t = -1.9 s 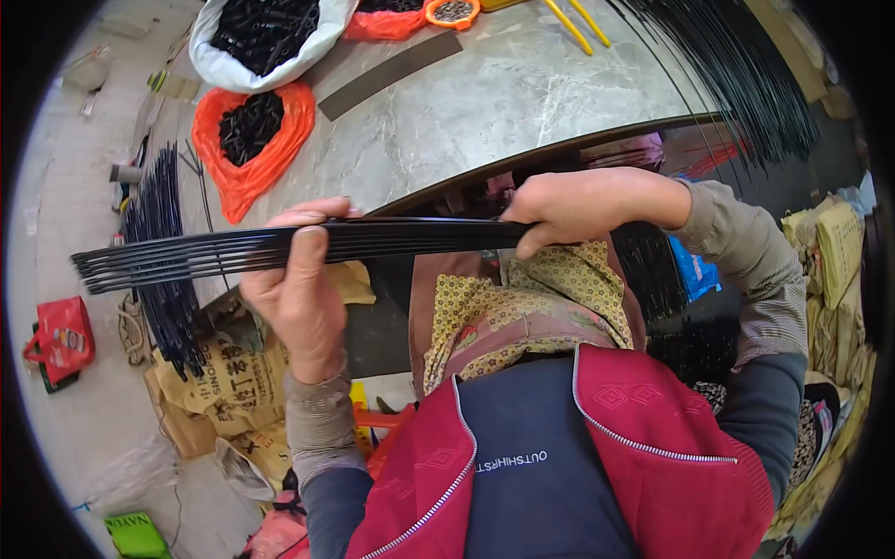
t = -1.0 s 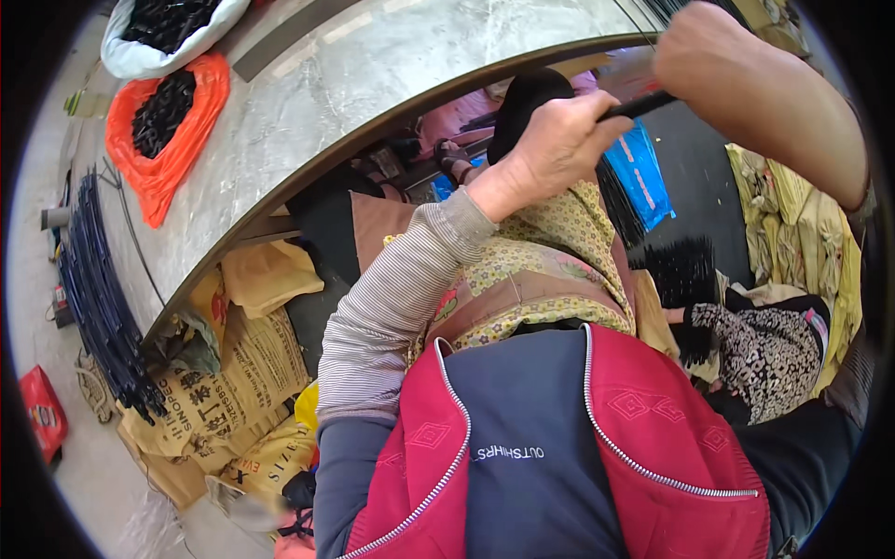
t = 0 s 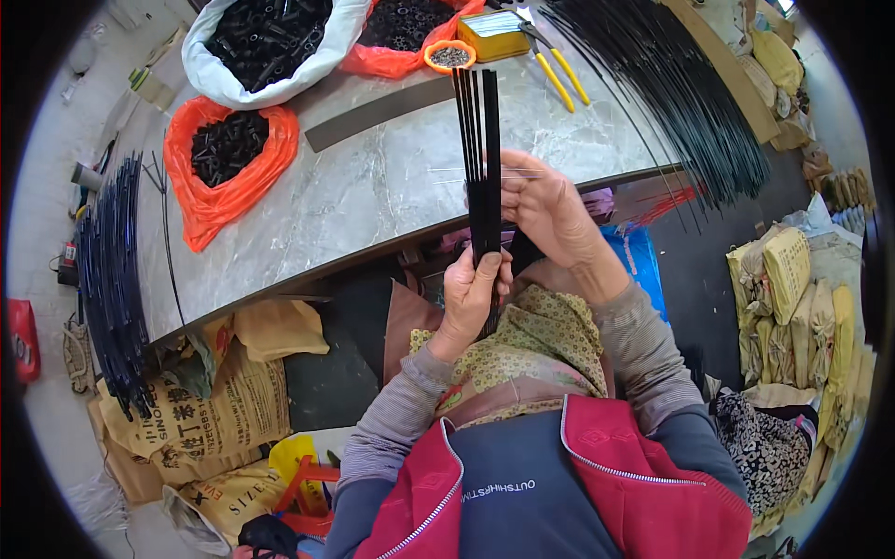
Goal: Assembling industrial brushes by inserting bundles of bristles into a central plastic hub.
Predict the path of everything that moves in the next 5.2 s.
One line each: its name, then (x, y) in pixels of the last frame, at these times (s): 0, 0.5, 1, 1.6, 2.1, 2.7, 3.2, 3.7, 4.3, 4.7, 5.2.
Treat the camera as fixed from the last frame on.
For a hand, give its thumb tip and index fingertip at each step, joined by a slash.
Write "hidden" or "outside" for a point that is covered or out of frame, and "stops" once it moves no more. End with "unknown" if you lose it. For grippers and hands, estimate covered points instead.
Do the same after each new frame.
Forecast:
bundle of black ribs threaded with wire: (484, 203) (522, 215) (543, 233) (498, 255) (478, 246) (447, 232) (437, 234) (457, 278) (477, 318) stops
left hand: (495, 253)/(506, 256) (489, 288)/(476, 261) (368, 308)/(360, 310) (355, 329)/(352, 334) (378, 372)/(369, 373) (408, 240)/(389, 210) (446, 240)/(427, 164) (487, 373)/(458, 276) (422, 271)/(409, 240) (425, 274)/(413, 254) (427, 277)/(416, 253)
right hand: (539, 191)/(481, 163) (527, 177)/(472, 194) (551, 233)/(461, 222) (489, 249)/(436, 260) (462, 227)/(427, 252) (437, 235)/(412, 237) (473, 203)/(415, 256) (428, 255)/(421, 277) (427, 285)/(423, 301) (437, 298)/(424, 301) (442, 297)/(425, 307)

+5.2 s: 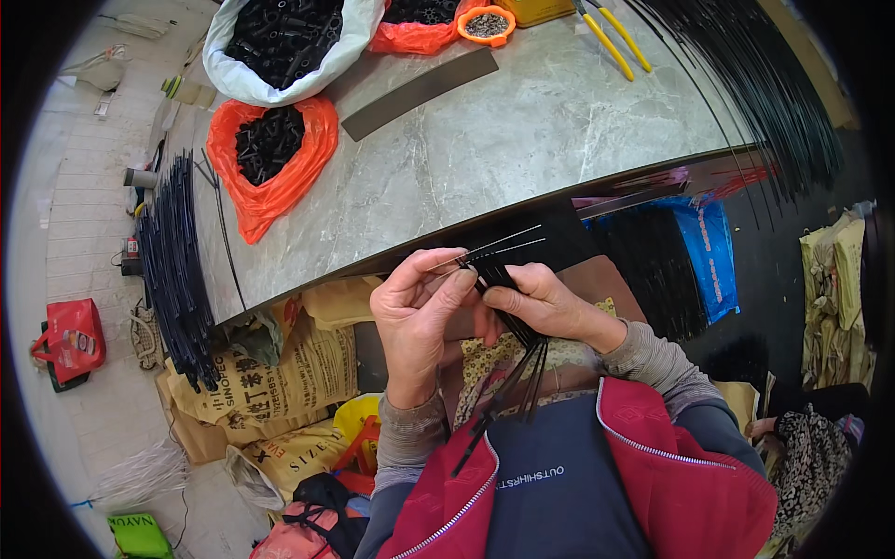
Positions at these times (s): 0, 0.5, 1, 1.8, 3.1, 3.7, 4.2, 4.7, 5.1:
bundle of black ribs threaded with wire: (519, 324) (515, 320) (512, 313) (508, 317) (505, 318) (480, 304) (493, 309) (494, 307) (467, 315)
left hand: (470, 278)/(458, 252) (471, 271)/(464, 254) (473, 271)/(467, 254) (472, 270)/(470, 259) (465, 271)/(463, 260) (411, 257)/(404, 251) (431, 256)/(420, 243) (441, 251)/(437, 242) (395, 273)/(387, 261)
right hand: (488, 295)/(472, 302) (484, 298)/(493, 279) (492, 284)/(494, 278) (491, 283)/(497, 276) (491, 286)/(488, 272) (467, 288)/(465, 274) (469, 289)/(460, 265) (471, 283)/(466, 270) (464, 289)/(453, 274)

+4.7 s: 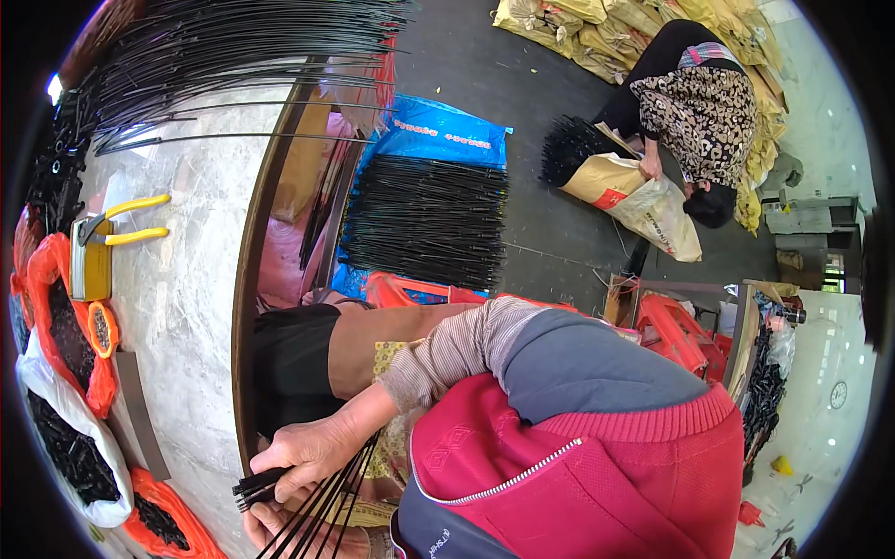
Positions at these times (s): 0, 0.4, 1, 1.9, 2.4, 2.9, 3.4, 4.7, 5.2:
bundle of black ribs threaded with wire: (322, 478) (323, 495) (317, 491) (318, 496) (318, 493) (317, 493) (315, 490) (312, 489) (308, 485)
left hand: (259, 503)/(256, 489) (274, 522)/(264, 519) (271, 504)/(261, 505) (272, 510)/(266, 510) (268, 511)/(264, 510) (273, 499)/(260, 497) (272, 500)/(262, 502) (259, 502)/(262, 503) (260, 497)/(255, 494)
right hand: (287, 501)/(279, 492) (290, 507)/(281, 500) (302, 478)/(295, 475) (300, 478)/(293, 479) (298, 480)/(292, 481) (292, 487)/(289, 488) (291, 486)/(282, 482) (286, 477)/(281, 480) (280, 469)/(276, 471)

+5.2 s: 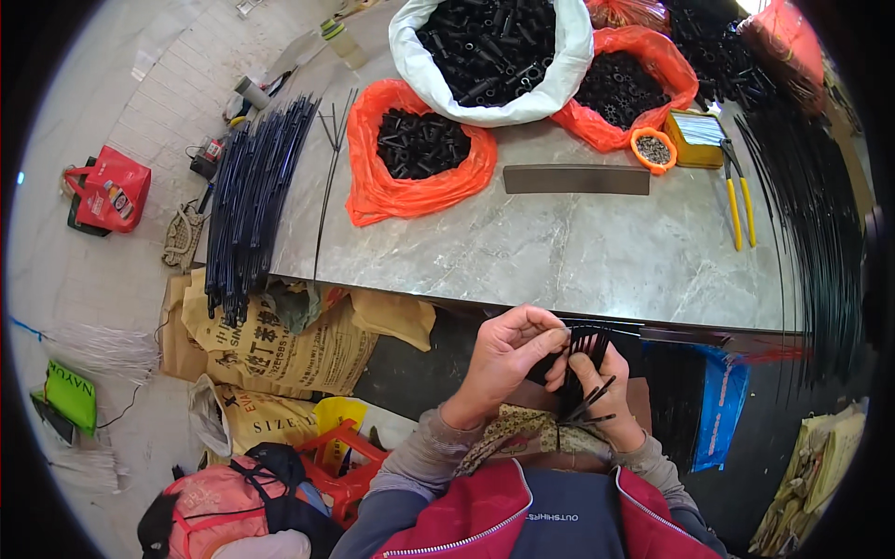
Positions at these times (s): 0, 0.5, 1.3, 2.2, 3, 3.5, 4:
black plastic hub: hidden hidden hidden (495, 287) (526, 294) (512, 297) (536, 303)
left hand: (560, 336)/(561, 330) (437, 148)/(435, 140) (436, 126)/(419, 126) (500, 273)/(493, 251) (535, 296)/(528, 277) (519, 292)/(514, 275) (528, 292)/(524, 271)
right hand: (574, 355)/(565, 346) (561, 358)/(558, 358) (563, 340)/(557, 341) (564, 341)/(557, 340) (572, 337)/(564, 338) (564, 342)/(556, 341) (570, 367)/(558, 359)

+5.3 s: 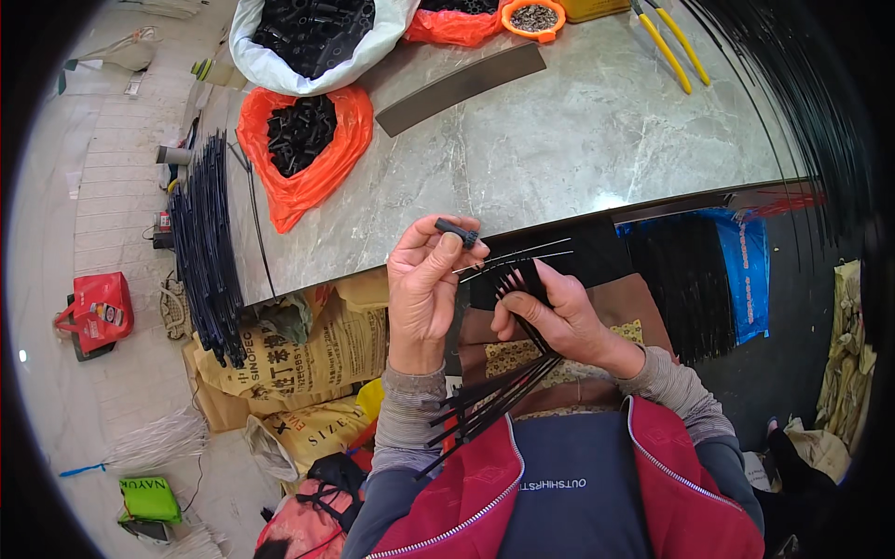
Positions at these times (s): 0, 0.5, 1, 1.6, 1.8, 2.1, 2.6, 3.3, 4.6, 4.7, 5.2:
black plastic hub: (457, 232) (456, 236) (464, 227) (461, 227) (462, 227) (470, 232) (472, 234) (474, 237) (461, 247) (458, 248) (457, 257)
right hand: (510, 298)/(503, 293) (511, 296)/(504, 290) (512, 290)/(505, 285) (514, 286)/(507, 284) (514, 287)/(507, 283) (515, 284)/(501, 272) unknown

